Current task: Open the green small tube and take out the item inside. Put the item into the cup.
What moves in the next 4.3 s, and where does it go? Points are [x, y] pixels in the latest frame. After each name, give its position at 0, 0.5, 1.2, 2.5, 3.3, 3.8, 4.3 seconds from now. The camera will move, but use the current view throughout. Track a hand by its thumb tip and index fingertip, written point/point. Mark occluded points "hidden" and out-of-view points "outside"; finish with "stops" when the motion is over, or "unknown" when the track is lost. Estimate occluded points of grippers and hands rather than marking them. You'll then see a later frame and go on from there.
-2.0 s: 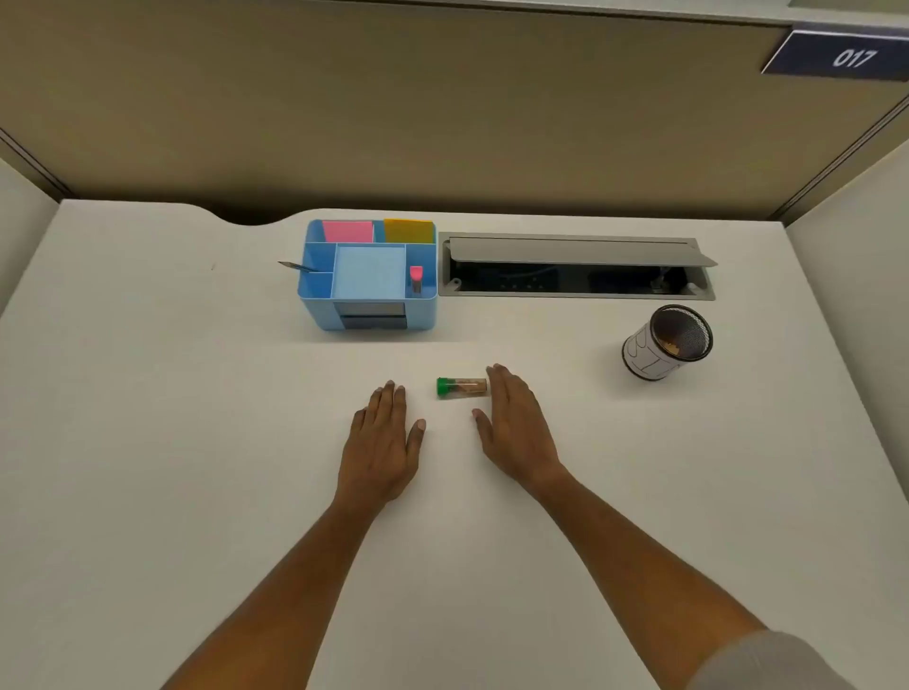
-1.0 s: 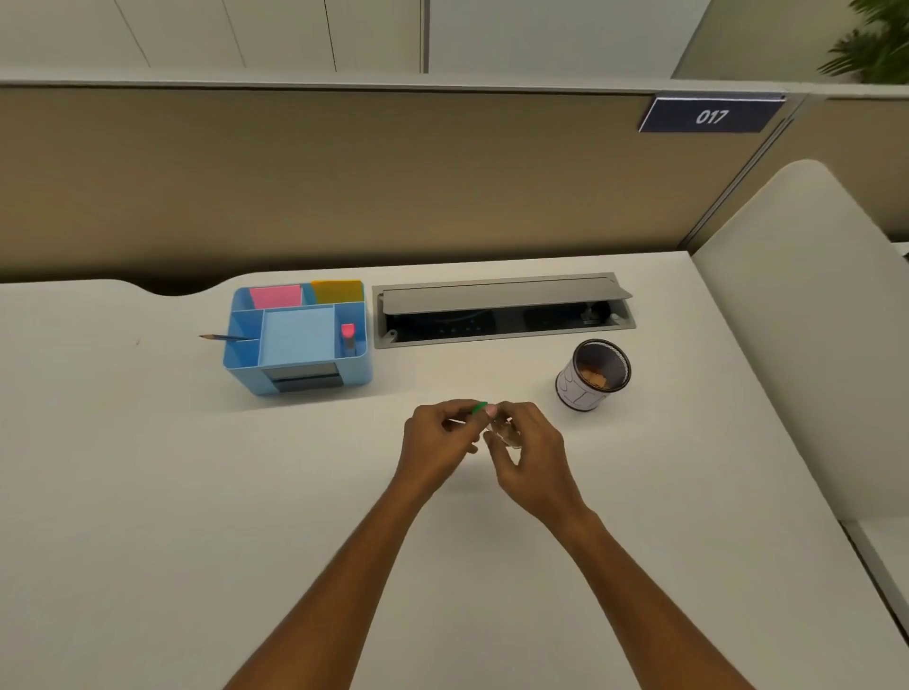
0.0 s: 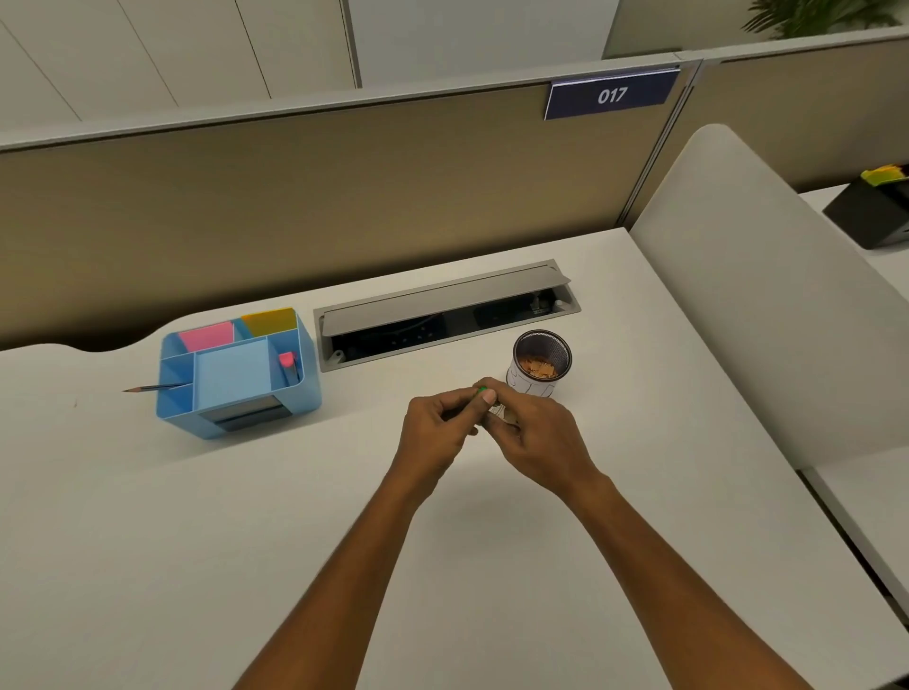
small clear tube: [507, 402] [542, 387] [570, 360] [567, 354] [404, 415] [386, 436] [383, 438]
green tube cap: [483, 390] [459, 398] [410, 426] [409, 436] stops
bunch of brown pencil shavings: [508, 403] [540, 387] [565, 362] [537, 369] stops
left hand: [486, 390]/[494, 389] [457, 406]/[453, 395] [419, 431]/[408, 415] [425, 436]/[395, 413] [404, 414]/[394, 407] [387, 432]/[377, 428] [383, 435]/[373, 431]
right hand: [482, 406]/[475, 385] [531, 386]/[539, 367] [554, 365]/[577, 316] [564, 359]/[564, 347] [469, 435]/[468, 422] [471, 438]/[465, 442] [498, 390]/[488, 394]

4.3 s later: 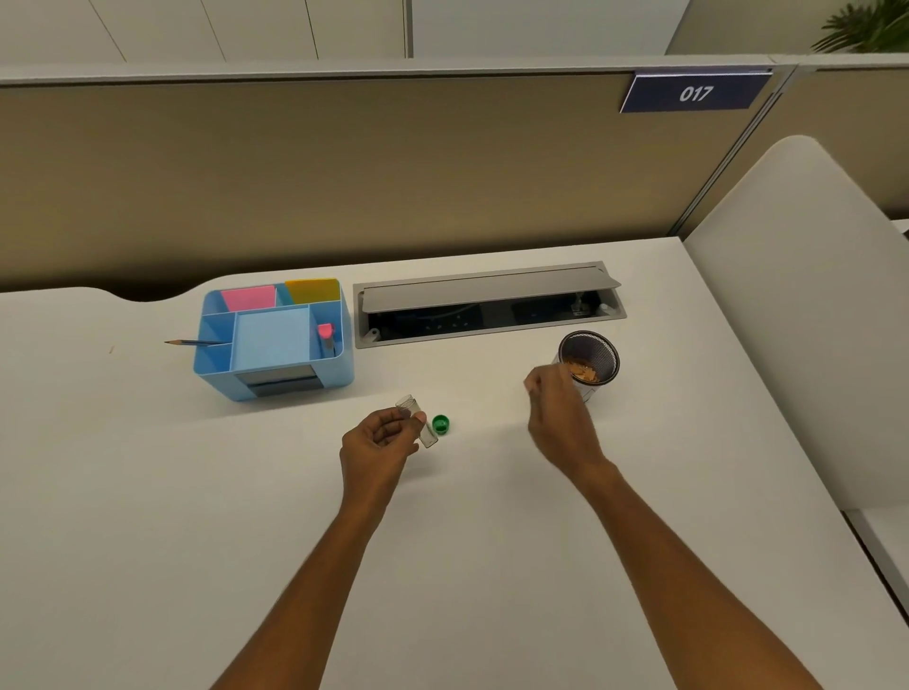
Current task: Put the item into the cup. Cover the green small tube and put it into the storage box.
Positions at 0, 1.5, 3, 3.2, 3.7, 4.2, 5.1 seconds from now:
small clear tube: [419, 423] [476, 396] [430, 443] [415, 456] [385, 474] [367, 485] [352, 448]
green tube cap: [440, 424] [440, 424] [390, 448] [386, 458] [365, 474] [343, 487] [332, 451]
left hand: [419, 419]/[408, 414] [433, 399]/[425, 398] [396, 464]/[393, 434] [393, 474]/[392, 440] [356, 474]/[362, 456] [335, 469]/[349, 484] [326, 431]/[337, 439]
right hand: [542, 388]/[532, 391] [475, 408]/[474, 384] [439, 451]/[429, 427] [432, 462]/[416, 436] [400, 479]/[381, 453] [377, 491]/[360, 465] [358, 461]/[343, 430]

